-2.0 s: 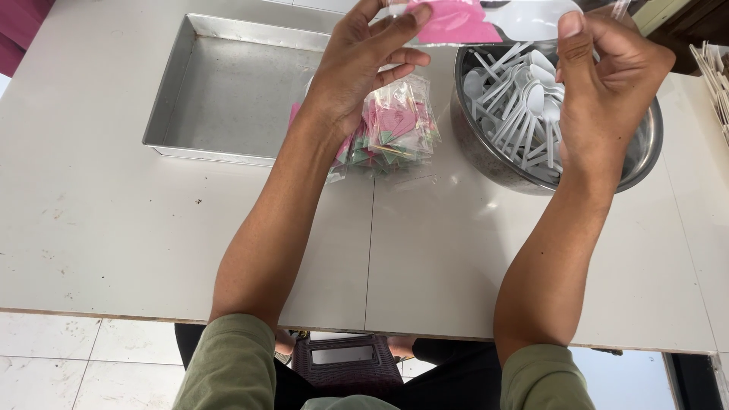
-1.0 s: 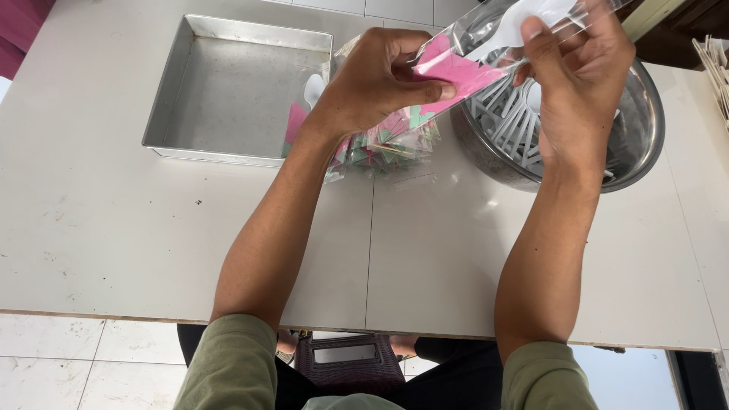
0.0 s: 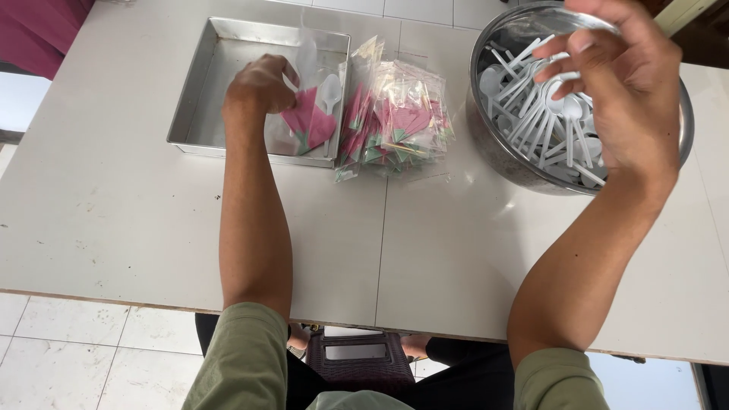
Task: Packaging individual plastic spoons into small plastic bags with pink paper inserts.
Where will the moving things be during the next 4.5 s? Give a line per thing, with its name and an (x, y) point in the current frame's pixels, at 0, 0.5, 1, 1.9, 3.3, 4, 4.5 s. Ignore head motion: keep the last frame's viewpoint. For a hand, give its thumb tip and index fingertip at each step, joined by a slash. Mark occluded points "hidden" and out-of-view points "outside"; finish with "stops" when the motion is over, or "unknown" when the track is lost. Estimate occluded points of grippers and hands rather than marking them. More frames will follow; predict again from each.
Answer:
white plastic spoon: hidden (592, 141) (605, 131) (498, 51) (523, 22) (556, 27) (618, 35)
clear plastic bag with pink insert: (408, 112) (408, 112) (408, 112) (408, 112) (432, 84) (444, 89) (438, 98)
left hand: (284, 104)/(297, 87) (311, 119)/(290, 98) (331, 81)/(307, 38) (417, 50)/(420, 69) (426, 72)/(475, 32) (477, 50)/(465, 73) (478, 71)/(470, 74)
right hand: (570, 32)/(565, 10) (574, 125)/(589, 126) (611, 127)/(616, 122) (500, 55)/(498, 46) (501, 44)/(491, 34) (571, 6)/(557, 38) (689, 9)/(706, 25)

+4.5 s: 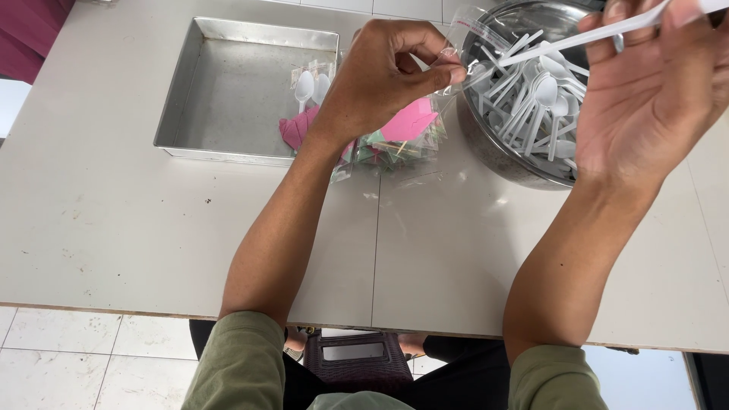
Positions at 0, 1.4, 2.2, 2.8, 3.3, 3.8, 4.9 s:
white plastic spoon: (604, 32) (545, 37) (471, 72) (457, 83) (427, 101) (430, 107) (286, 110)
clear plastic bag with pink insert: (427, 97) (434, 110) (431, 104) (431, 99) (425, 104) (427, 107) (287, 115)
left hand: (466, 70)/(458, 72) (468, 81)/(470, 88) (466, 61)/(468, 72) (466, 62)/(464, 61) (464, 51)/(461, 56) (469, 50)/(468, 45) (302, 77)/(263, 67)
right hand: (674, 5)/(690, 20) (578, 1)/outside (507, 18)/(529, 16) (520, 19)/(527, 40) (482, 30)/(493, 51) (470, 48)/(481, 49) (535, 116)/(551, 121)

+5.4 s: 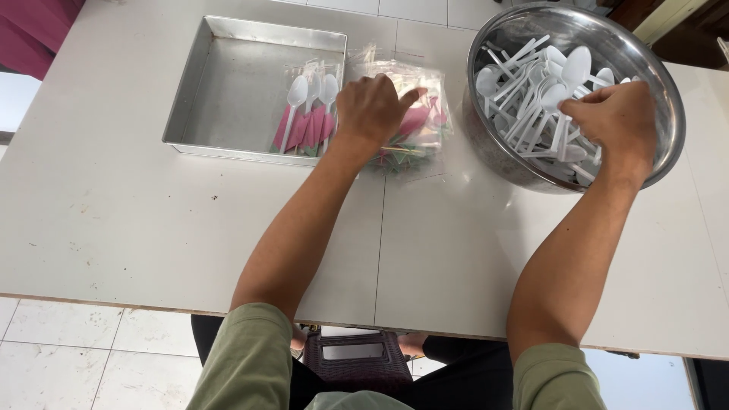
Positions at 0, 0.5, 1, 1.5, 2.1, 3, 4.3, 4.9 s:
white plastic spoon: (571, 91) (592, 47) (583, 60) (610, 28) (585, 18) (489, 46) (432, 66) (433, 89)
clear plastic bag with pink insert: (410, 113) (404, 95) (419, 77) (429, 80) (428, 80) (426, 82) (414, 87) (429, 95)
left hand: (424, 88)/(381, 112) (394, 85)/(404, 67) (434, 59)/(451, 35) (462, 47)/(457, 52) (468, 53)/(459, 55) (472, 51)/(464, 58) (470, 40)/(464, 51) (476, 51)/(470, 51)
right hand: (564, 111)/(575, 122) (582, 67)/(614, 16) (585, 36)/(583, 23) (685, 9)/(684, 36) (660, 5)/(671, 4) (543, 5)/(559, 32) (479, 30)/(481, 35) (464, 57)/(476, 55)

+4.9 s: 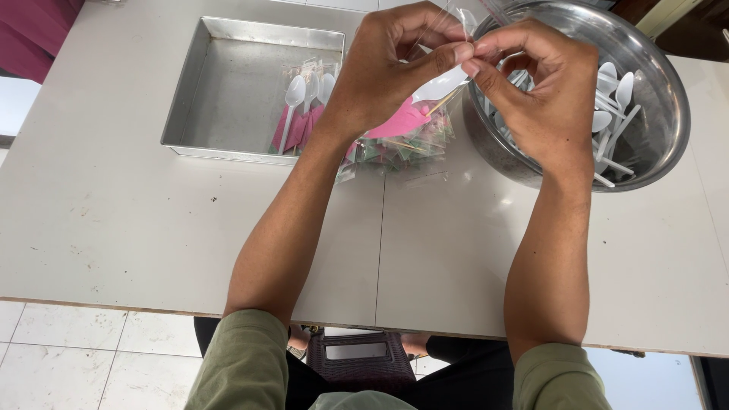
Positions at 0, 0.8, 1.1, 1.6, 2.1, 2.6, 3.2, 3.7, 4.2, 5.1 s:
white plastic spoon: (427, 89) (270, 58) (274, 92) (273, 96) stops
clear plastic bag with pink insert: (419, 97) (267, 85) (272, 108) (268, 115) stops
clear plastic bag with pink insert: hidden (412, 105) (412, 105) (412, 105) (416, 96) (441, 66) (460, 86) (456, 79) (454, 74) (419, 65)
left hand: (474, 49)/(468, 49) (261, 56)/(261, 45) (250, 88)/(265, 74) (347, 40)/(340, 30) (404, 113)/(394, 104) (425, 86)/(434, 58) (474, 70)/(480, 76) (467, 65)/(463, 71) (488, 89)/(486, 66) (445, 45)/(439, 58)
right hand: (462, 55)/(474, 52) (546, 35)/(540, 26) (579, 48)/(568, 43) (536, 80)/(530, 80) (534, 83)/(528, 81) (531, 59)/(521, 52) (479, 60)/(483, 63) (545, 11)/(556, 10) (498, 46)/(509, 38) (535, 20)/(550, 4)

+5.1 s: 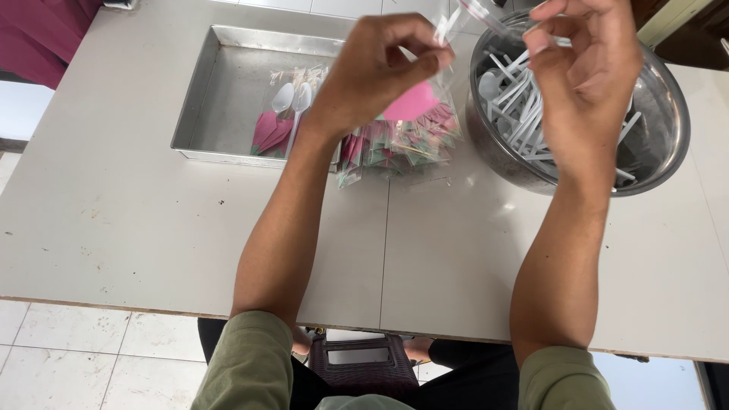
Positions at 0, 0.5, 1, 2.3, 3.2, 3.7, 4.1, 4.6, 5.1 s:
clear plastic bag with pink insert: (427, 74) (455, 64) (458, 83) (436, 103) (448, 64) (458, 73) (452, 80) (463, 58) (475, 18)
left hand: (451, 55)/(445, 67) (455, 13)/(451, 35) (461, 24)/(458, 44) (453, 45)/(470, 46) (454, 69)/(447, 76) (439, 87)/(449, 86) (440, 90)/(455, 85) (407, 60)/(415, 58) outside
right hand: (538, 32)/(552, 17) (116, 266)/(129, 268) (131, 241)/(133, 233) outside (474, 73)/(472, 40) (483, 66)/(480, 69) (477, 77)/(475, 84) (509, 65)/(488, 74) (505, 69)/(503, 10)

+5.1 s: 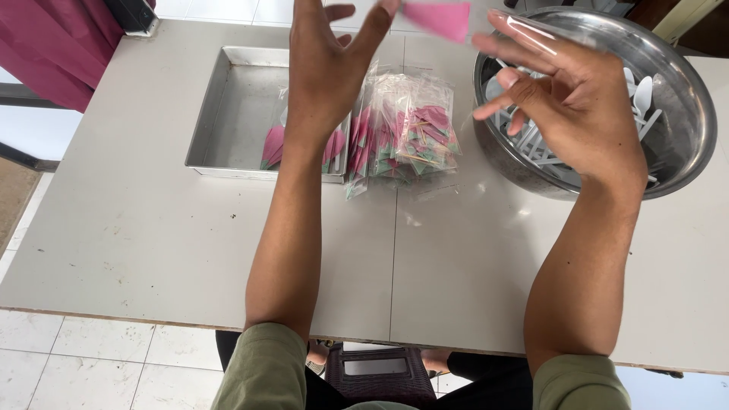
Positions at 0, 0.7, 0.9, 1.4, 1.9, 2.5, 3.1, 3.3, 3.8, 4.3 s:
clear plastic bag with pink insert: (467, 25) (465, 23) (463, 23) (447, 20) (455, 20) (453, 13) (449, 21) (450, 20) (439, 17) (409, 15)
left hand: (384, 8)/outside (415, 29)/outside (418, 11)/outside outside outside/(383, 5) outside (399, 0)/outside (396, 0)/outside outside outside
right hand: (502, 74)/(497, 15) (474, 94)/(490, 13) (468, 92)/(477, 11) (481, 85)/(479, 27) (487, 78)/(497, 34) (469, 86)/(463, 19) (475, 84)/(475, 15) (476, 82)/(474, 14) (487, 75)/(487, 8) (568, 37)/outside

